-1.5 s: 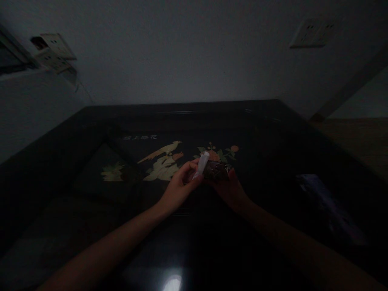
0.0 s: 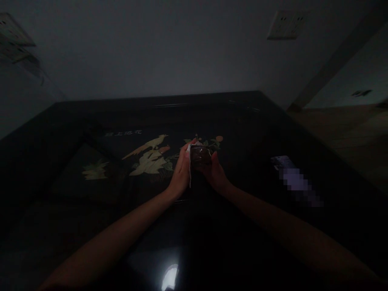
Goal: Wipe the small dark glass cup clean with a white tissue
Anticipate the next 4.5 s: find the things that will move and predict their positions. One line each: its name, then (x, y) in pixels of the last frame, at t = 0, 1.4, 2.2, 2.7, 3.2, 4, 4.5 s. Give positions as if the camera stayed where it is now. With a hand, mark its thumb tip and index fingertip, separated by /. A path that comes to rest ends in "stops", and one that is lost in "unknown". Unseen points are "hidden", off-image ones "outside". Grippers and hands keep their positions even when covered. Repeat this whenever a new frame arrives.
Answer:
small dark glass cup: (201, 157) (197, 160) (190, 160) (192, 163) (194, 164) (192, 162) (193, 166)
white tissue: (190, 160) (193, 156) (182, 152) (187, 155) (191, 155) (184, 153) (196, 161)
left hand: (189, 150)/(196, 142) (188, 151)/(198, 144) (183, 145)/(194, 146) (182, 147)/(195, 148) (185, 149)/(196, 152) (179, 145)/(191, 144) (191, 158)/(201, 153)
right hand: (214, 152)/(197, 149) (196, 166)/(198, 156) (195, 170)/(195, 156) (194, 170)/(193, 157) (194, 170)/(196, 159) (195, 168)/(195, 156) (193, 171)/(195, 159)

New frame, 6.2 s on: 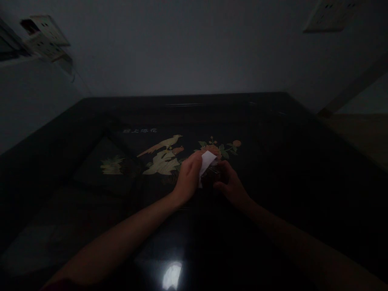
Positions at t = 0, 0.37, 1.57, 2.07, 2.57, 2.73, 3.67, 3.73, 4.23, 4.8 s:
white tissue: (207, 162) hidden (200, 159) (217, 168) (201, 159) (201, 158) (200, 160) (200, 159) (215, 169) (199, 162)
right hand: (211, 184)/(215, 168) (216, 185)/(211, 164) (215, 183)/(213, 166) (211, 183)/(215, 167) (218, 186)/(213, 166) (216, 185)/(212, 166) (217, 187)/(214, 168) (217, 186)/(213, 167) (212, 181)/(214, 166) (221, 183)/(212, 166)

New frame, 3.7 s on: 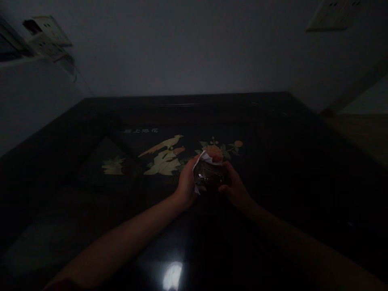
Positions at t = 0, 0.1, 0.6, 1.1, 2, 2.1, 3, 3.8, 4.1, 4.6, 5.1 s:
small dark glass cup: (210, 175) (210, 175) (218, 176) (210, 175) (209, 165) (211, 166) (211, 167) (215, 170) (211, 167) (209, 169) (207, 171)
white tissue: (201, 160) (201, 160) (217, 170) (201, 162) (197, 165) (200, 161) (201, 160) (205, 163) (199, 162) (216, 173) (200, 154)
left hand: (200, 155)/(210, 159) (200, 155)/(211, 160) (211, 166)/(222, 162) (200, 157)/(209, 160) (198, 150)/(205, 149) (198, 150)/(207, 148) (200, 148)/(212, 149) (203, 151)/(213, 148) (199, 148)/(211, 149) (213, 165)/(227, 159) (196, 149)/(208, 156)
right hand: (219, 188)/(216, 168) (219, 187)/(214, 167) (214, 182)/(216, 167) (223, 185)/(214, 166) (215, 172)/(214, 163) (214, 173)/(215, 163) (214, 176)/(209, 163) (216, 176)/(208, 161) (217, 177)/(209, 162) (208, 186)/(212, 166) (210, 186)/(210, 166)

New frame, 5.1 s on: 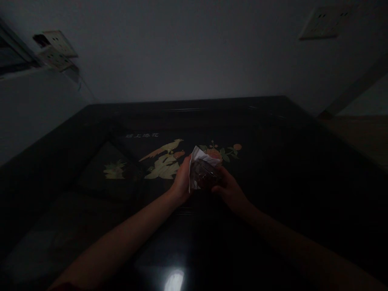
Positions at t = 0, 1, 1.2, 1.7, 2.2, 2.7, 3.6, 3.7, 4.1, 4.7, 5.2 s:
small dark glass cup: (206, 175) (205, 178) (207, 178) (208, 178) (209, 178) (210, 180) (206, 178) (206, 179) (211, 181) (209, 178) (208, 179)
white tissue: (199, 158) (198, 163) (198, 164) (214, 173) (199, 166) (206, 165) (198, 164) (199, 165) (206, 168) (201, 165) (199, 165)
left hand: (195, 154)/(207, 160) (202, 158)/(209, 164) (198, 159)/(206, 161) (208, 168)/(221, 165) (199, 158)/(210, 161) (203, 156)/(214, 161) (203, 158)/(217, 161) (201, 159)/(216, 162) (201, 160)/(213, 161) (200, 157)/(211, 159) (198, 157)/(209, 160)

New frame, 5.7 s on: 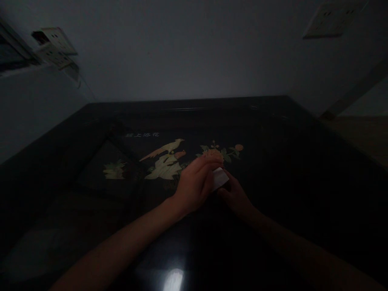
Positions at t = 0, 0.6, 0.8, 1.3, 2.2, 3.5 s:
small dark glass cup: (210, 179) (209, 177) (207, 177) (208, 172) (215, 170) (216, 183)
white tissue: (219, 178) (199, 166) (198, 165) (196, 169) (199, 170) (213, 174)
left hand: (213, 173)/(224, 169) (203, 157)/(215, 161) (202, 160)/(212, 162) (196, 156)/(204, 157) (198, 155)/(208, 153) (208, 168)/(221, 160)
right hand: (213, 189)/(211, 174) (217, 188)/(211, 170) (217, 188)/(210, 169) (216, 175)/(212, 169) (232, 176)/(216, 167) (213, 191)/(210, 166)

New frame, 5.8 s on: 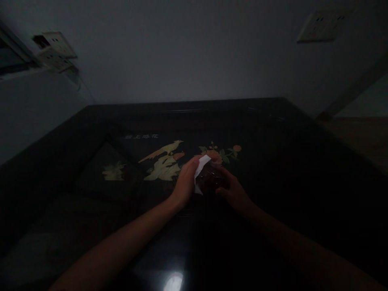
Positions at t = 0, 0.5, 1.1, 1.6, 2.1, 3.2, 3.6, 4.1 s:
white tissue: (201, 167) (222, 185) (199, 167) (201, 167) (221, 180) (206, 167) (220, 179) (201, 164)
left hand: (200, 158)/(211, 160) (214, 182)/(225, 177) (203, 159)/(213, 164) (199, 160)/(208, 165) (215, 180)/(225, 172) (201, 160)/(213, 163) (212, 176)/(225, 171) (202, 159)/(213, 162)

